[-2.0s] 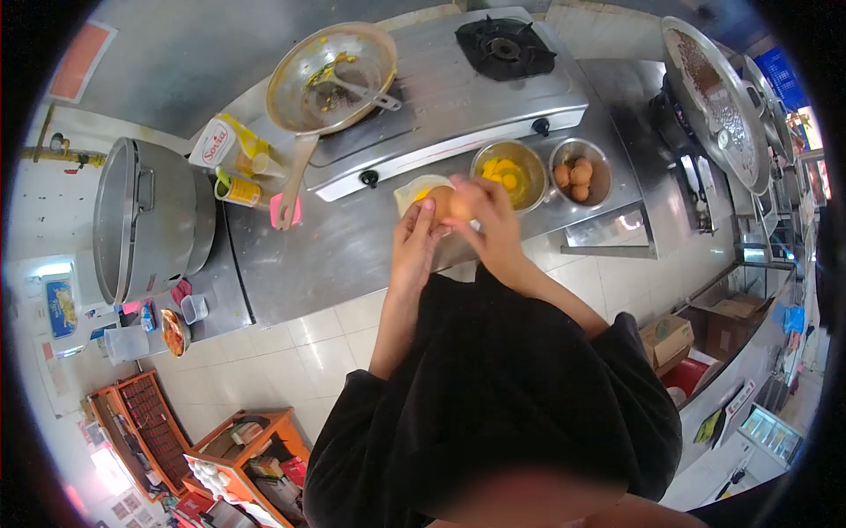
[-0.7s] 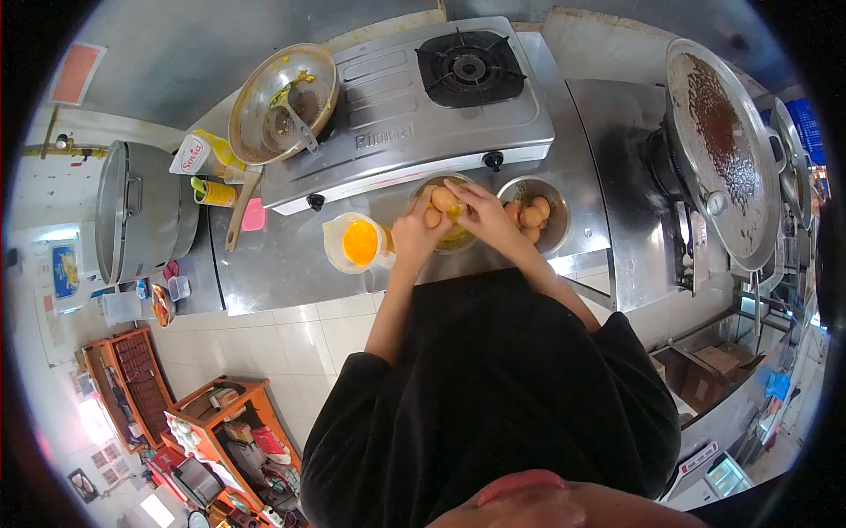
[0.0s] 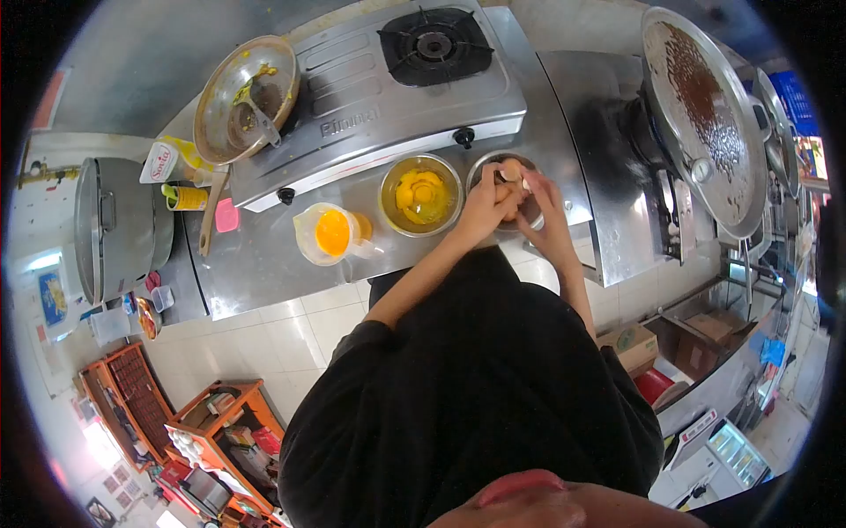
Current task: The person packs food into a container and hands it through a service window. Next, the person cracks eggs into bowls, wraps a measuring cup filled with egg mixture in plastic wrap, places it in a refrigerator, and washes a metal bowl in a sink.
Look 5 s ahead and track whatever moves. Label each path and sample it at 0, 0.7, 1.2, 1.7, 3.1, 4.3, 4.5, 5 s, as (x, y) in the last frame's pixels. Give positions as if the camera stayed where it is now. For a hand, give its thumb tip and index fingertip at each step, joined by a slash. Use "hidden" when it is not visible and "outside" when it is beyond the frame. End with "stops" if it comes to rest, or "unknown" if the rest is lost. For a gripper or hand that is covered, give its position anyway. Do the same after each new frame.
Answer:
wide steel mixing bowl: (422, 194) (422, 194) (422, 194) (422, 194) (421, 196) (299, 229) (284, 242) (379, 212)
brown egg: hidden (571, 227) (497, 208) (417, 196) hidden hidden hidden hidden
left hand: (521, 194)/(503, 162) (531, 208)/(516, 173) (479, 213)/(483, 183) (420, 209)/(410, 177) (367, 261)/(370, 249) (325, 290)/(333, 287) (324, 290)/(330, 287) (304, 267)/(317, 282)
right hand: (526, 209)/(534, 167) (565, 228)/(584, 218) (518, 199)/(509, 196) (422, 205)/(416, 173) (439, 218)/(437, 206) (327, 269)/(341, 244) (316, 276)/(323, 266) (381, 243)/(393, 228)

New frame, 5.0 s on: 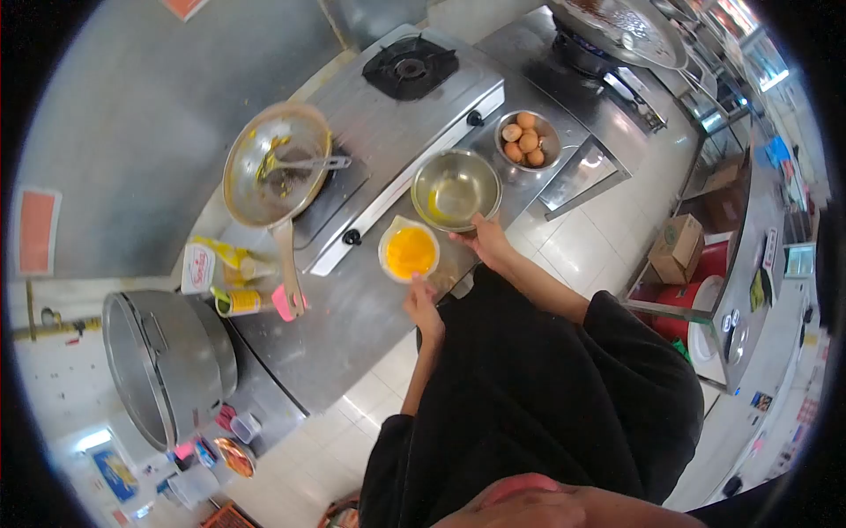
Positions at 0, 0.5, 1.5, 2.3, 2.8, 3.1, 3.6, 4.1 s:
clear plastic measuring cup: (410, 251) (418, 278) (612, 328) (705, 352) (700, 360) (709, 373) (737, 401) (739, 406)
small steel bowl: (527, 140) (527, 140) (679, 376) (685, 425) (674, 413) (679, 417) (686, 472) (701, 461)
left hand: (413, 274)/(430, 284) (425, 295)/(437, 294) (619, 352)/(616, 355) (723, 375)/(717, 366) (720, 383)/(712, 375) (726, 393)/(719, 384) (744, 411)/(740, 406) (750, 413)/(747, 409)
right hand: (472, 211)/(472, 198) (539, 161)/(542, 166) (677, 390)/(677, 382) (672, 431)/(685, 429) (668, 420)/(677, 411) (672, 425)/(682, 417) (680, 480)/(677, 477) (695, 469)/(693, 465)

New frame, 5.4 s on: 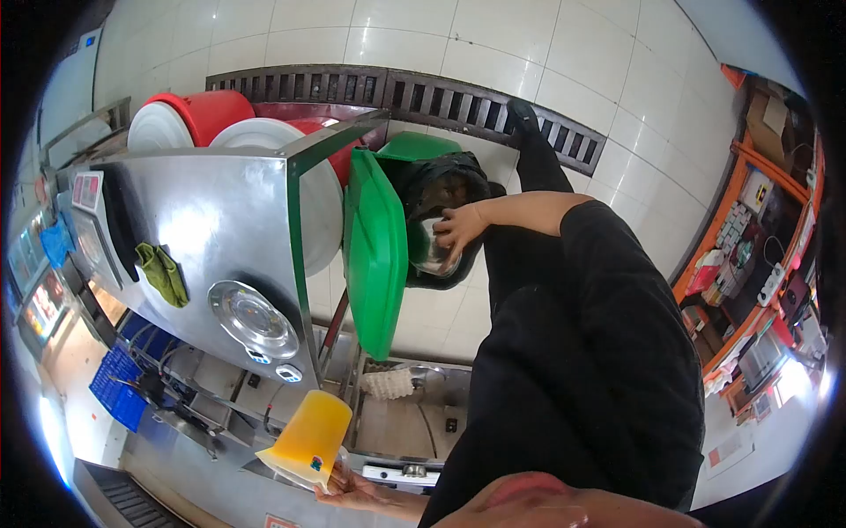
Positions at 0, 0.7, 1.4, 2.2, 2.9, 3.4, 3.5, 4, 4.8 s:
clear plastic measuring cup: (308, 440) (302, 447) (322, 437) (329, 445) (339, 452) (347, 473) (347, 482) hidden hidden
small steel bowl: (428, 246) (434, 198) (467, 203) (456, 207) (447, 231) (606, 139) (664, 129) outside hidden
left hand: (313, 484)/(320, 466) (307, 498)/(306, 473) (325, 501)/(324, 470) (334, 487)/(333, 465) (344, 491)/(341, 468) (356, 508)/(348, 479) (359, 511)/(347, 480) unknown
right hand: (457, 238)/(445, 261) (462, 187)/(441, 160) (482, 190)/(460, 185) (471, 194)/(471, 190) (474, 243)/(472, 233) (625, 150)/(617, 143) (677, 148)/(673, 137) (708, 1)/outside unknown

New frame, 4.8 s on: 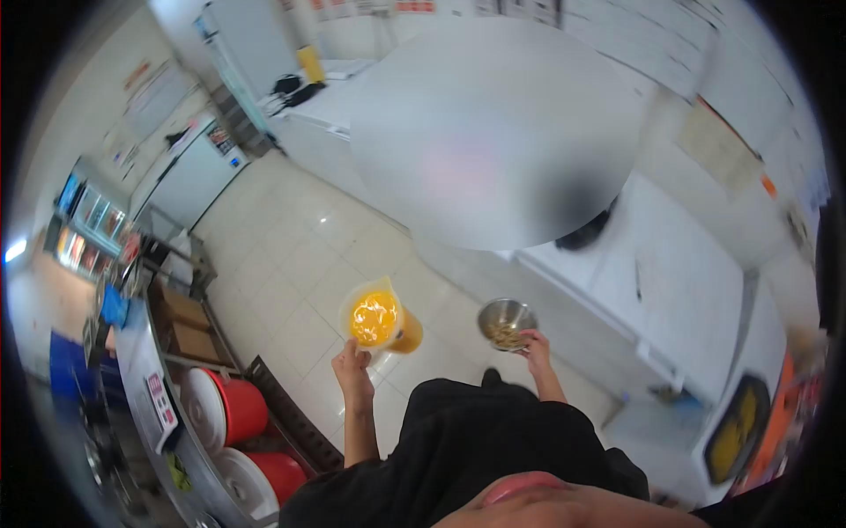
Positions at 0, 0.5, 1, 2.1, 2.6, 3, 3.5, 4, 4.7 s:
clear plastic measuring cup: (379, 319) (314, 198) (302, 101) (329, 79) stops
small steel bowl: (508, 323) (395, 129) (401, 112) (383, 100) stops
yellow roll of plastic wrap: (311, 63) (311, 63) (311, 63) (308, 52) (297, 66) (300, 117) (326, 116) stops
left hand: (350, 334)/(358, 348) (300, 214)/(306, 222) (292, 109)/(292, 116) (308, 48)/(307, 42) (290, 43)/(289, 46) (292, 81)/(292, 89) (308, 95)/(309, 101) (314, 94)/(316, 91) (311, 92)/(313, 91)
right hand: (522, 338)/(520, 331) (404, 134)/(402, 130) (405, 113)/(404, 111) (311, 67)/(317, 63) (303, 69)/(309, 67) (322, 95)/(315, 99) (327, 88)/(333, 84) (322, 89)/(321, 87) (322, 89)/(320, 88)

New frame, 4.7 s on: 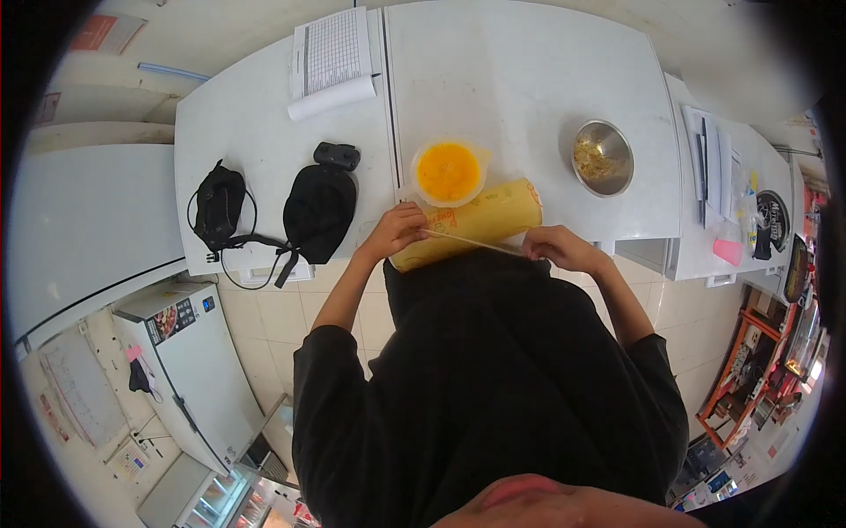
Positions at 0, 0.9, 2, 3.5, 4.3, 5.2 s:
clear plastic measuring cup: (448, 173) (448, 173) (448, 173) (448, 173) (448, 159) (399, 168)
yellow roll of plastic wrap: (465, 224) (472, 204) (461, 218) (461, 226) (473, 221) (588, 234)
left hand: (427, 235)/(423, 225) (416, 276)/(422, 266) (395, 231)/(393, 227) (385, 268)/(392, 265) (420, 168)/(420, 138) (375, 191)/(368, 194)
right hand: (541, 247)/(534, 247) (584, 211)/(579, 210) (399, 208)/(380, 200) (385, 193)/(384, 195) (433, 272)/(423, 246) (638, 263)/(638, 226)

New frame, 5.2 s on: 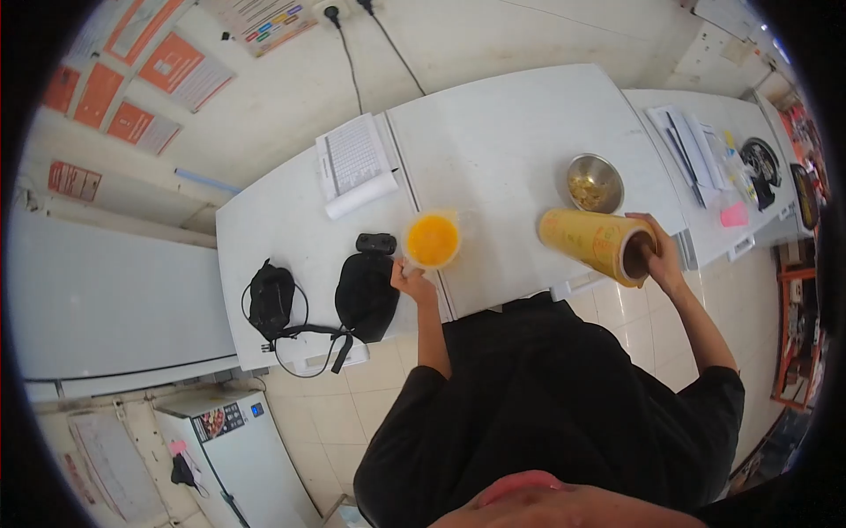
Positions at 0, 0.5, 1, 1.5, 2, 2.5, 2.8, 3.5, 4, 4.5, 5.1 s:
clear plastic measuring cup: (432, 239) (354, 345) (303, 353) (364, 311) (493, 265) (457, 308) (340, 447) (226, 500) (193, 498) (170, 487) (182, 439)
small steel bowl: (594, 183) (594, 183) (594, 183) (594, 183) (594, 183) (594, 183) (584, 186) (221, 418) (152, 408) (153, 401) (222, 456)
yellow roll of plastic wrap: (596, 243) (415, 180) (355, 194) (355, 194) (355, 194) (355, 194) (355, 194) (355, 194) (355, 194) (355, 194) hidden
glass refrigerator door: hidden hidden hidden hidden hidden hidden (168, 381) (168, 381) (151, 346) (159, 371) (207, 423)
left hand: (416, 262)/(410, 265) (344, 365)/(337, 371) (293, 362)/(292, 371) (348, 337)/(336, 344) (463, 302)/(451, 312) (437, 341)/(429, 347) (341, 464)/(341, 473) (235, 509)/(238, 514) (199, 506)/(200, 508) (174, 492)/(173, 494) (182, 438)/(181, 439)
right hand: (642, 244)/(629, 214) (432, 149)/(409, 138) (315, 214)/(324, 188) (401, 256)/(397, 243) (554, 225)/(528, 197) (587, 213)/(606, 211) (584, 197)/(582, 198) (221, 407)/(213, 392) (150, 399)/(139, 384) (148, 398)/(137, 379) (225, 457)/(225, 444)

